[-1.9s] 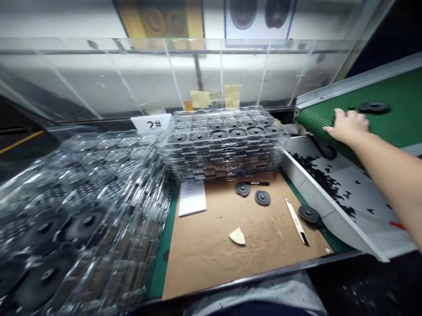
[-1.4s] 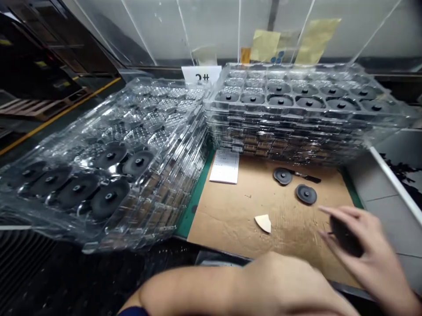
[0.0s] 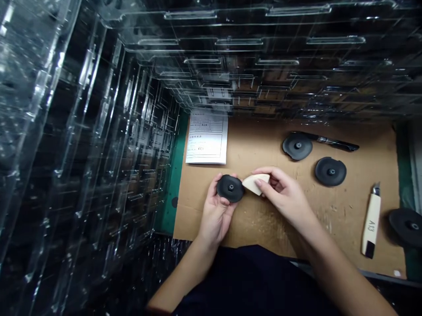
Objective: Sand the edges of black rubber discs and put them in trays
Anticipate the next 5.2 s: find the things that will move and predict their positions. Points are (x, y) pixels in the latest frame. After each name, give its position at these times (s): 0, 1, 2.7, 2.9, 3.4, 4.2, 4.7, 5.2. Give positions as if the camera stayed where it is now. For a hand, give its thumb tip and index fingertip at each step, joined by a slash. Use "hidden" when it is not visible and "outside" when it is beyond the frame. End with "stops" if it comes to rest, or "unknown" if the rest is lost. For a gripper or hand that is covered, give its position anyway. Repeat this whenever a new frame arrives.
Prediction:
black rubber disc: (230, 188) (232, 188) (228, 233) (243, 262) outside outside (243, 250) (246, 258)
cream wedge-shaped sanding pad: (255, 183) (238, 177) (237, 286) outside outside (299, 245) (284, 224) (290, 266)
left hand: (227, 197)/(222, 177) (229, 196)/(222, 176) (234, 252)/(231, 206) (247, 315)/(243, 239) outside/(261, 275) outside/(276, 277) (225, 254)/(241, 228) (236, 273)/(240, 230)
right hand: (257, 184)/(252, 179) (248, 180)/(239, 173) (234, 263)/(217, 255) outside/(228, 311) outside (294, 240)/(287, 225) (279, 228)/(283, 209) (289, 253)/(275, 235)

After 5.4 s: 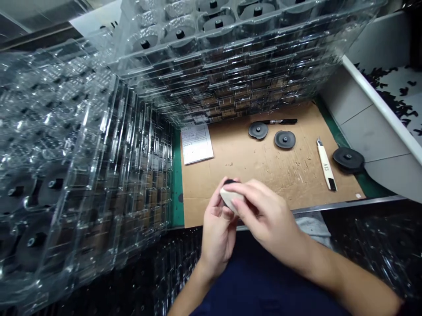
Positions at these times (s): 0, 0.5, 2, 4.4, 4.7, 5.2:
black rubber disc: (231, 186) (231, 198) (240, 224) hidden (232, 213) (238, 212)
cream wedge-shaped sanding pad: (231, 199) (222, 178) (219, 207) (223, 202) (262, 209) (236, 199)
left hand: (231, 202)/(225, 180) (229, 207)/(217, 180) (236, 208)/(241, 195) unknown
right hand: (238, 197)/(227, 188) (233, 192)/(220, 187) (244, 208)/(224, 207) (247, 207)/(229, 206) (263, 205)/(256, 198) (250, 207)/(234, 200)

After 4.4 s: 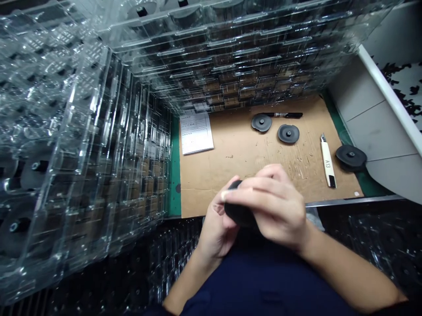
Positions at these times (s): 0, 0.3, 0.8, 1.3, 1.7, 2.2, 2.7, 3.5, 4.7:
black rubber disc: hidden (234, 206) (239, 206) (232, 206) (234, 209) (238, 211) (243, 212) (231, 206) (239, 185)
cream wedge-shaped sanding pad: (226, 195) (262, 204) (239, 192) (273, 226) (265, 215) (254, 201) (241, 185) (226, 220) (248, 155)
right hand: (250, 200)/(232, 198) (263, 200)/(257, 193) (252, 201)/(236, 193) (269, 222)/(259, 218) (264, 211)/(256, 206) (247, 201)/(233, 196) (257, 186)/(240, 186) (235, 227)/(215, 223) (251, 159)/(240, 157)

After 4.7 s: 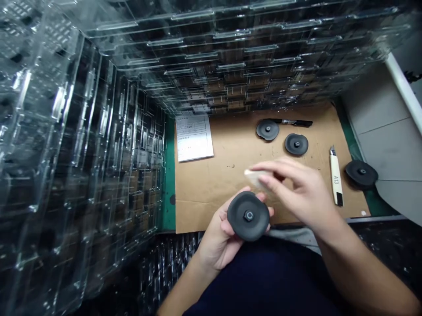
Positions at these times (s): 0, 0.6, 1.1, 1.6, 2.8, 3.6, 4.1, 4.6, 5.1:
black rubber disc: (248, 216) (239, 184) (231, 177) (224, 171) (245, 232) (225, 130) outside outside outside
cream wedge-shaped sanding pad: (258, 178) (264, 182) (207, 145) (209, 153) (249, 171) stops
left hand: (234, 223)/(248, 192) (224, 182)/(239, 165) unknown
right hand: (262, 184)/(248, 180) (264, 180)/(257, 174) (221, 153)/(206, 148) (221, 146)/(206, 154) (279, 221)/(270, 207) (291, 199)/(279, 198) unknown

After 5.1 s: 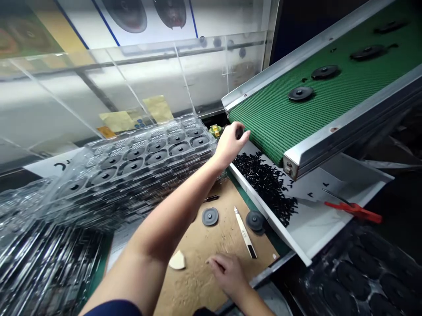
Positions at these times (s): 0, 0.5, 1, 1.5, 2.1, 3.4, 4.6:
black rubber disc: (239, 133) (175, 285) outside outside outside (134, 306) (134, 307)
cream wedge-shaped sanding pad: (177, 261) (177, 261) (177, 261) (177, 261) (175, 269) (137, 300) (146, 285)
left hand: (249, 136)/(246, 132) (167, 279)/(172, 269) outside/(156, 312) outside/(133, 315) outside/(118, 307) outside/(127, 300) outside/(129, 297)
right hand: (212, 260)/(206, 267) (191, 303)/(192, 271) (159, 315)/outside outside (176, 277)/(177, 262) (141, 305)/(135, 305) (144, 288)/(139, 289)

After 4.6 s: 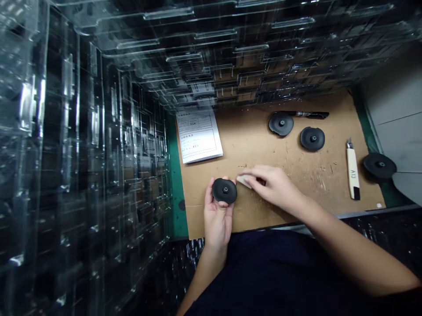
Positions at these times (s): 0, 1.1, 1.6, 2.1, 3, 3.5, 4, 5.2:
black rubber disc: (225, 190) (296, 248) (365, 287) (328, 265) (278, 235) (303, 250) (312, 274) (316, 275)
cream wedge-shaped sanding pad: (245, 180) (325, 307) (395, 279) (366, 282) (315, 288) (348, 256) hidden hidden
left hand: (225, 200)/(213, 181) (318, 275)/(287, 212) outside/(327, 229) unknown
right hand: (240, 182)/(230, 179) (331, 289)/(311, 280) (397, 301)/(372, 287) (389, 298)/(348, 282) (304, 272)/(277, 262) (357, 260)/(329, 241) (375, 311)/(323, 305) (305, 227)/(290, 217)

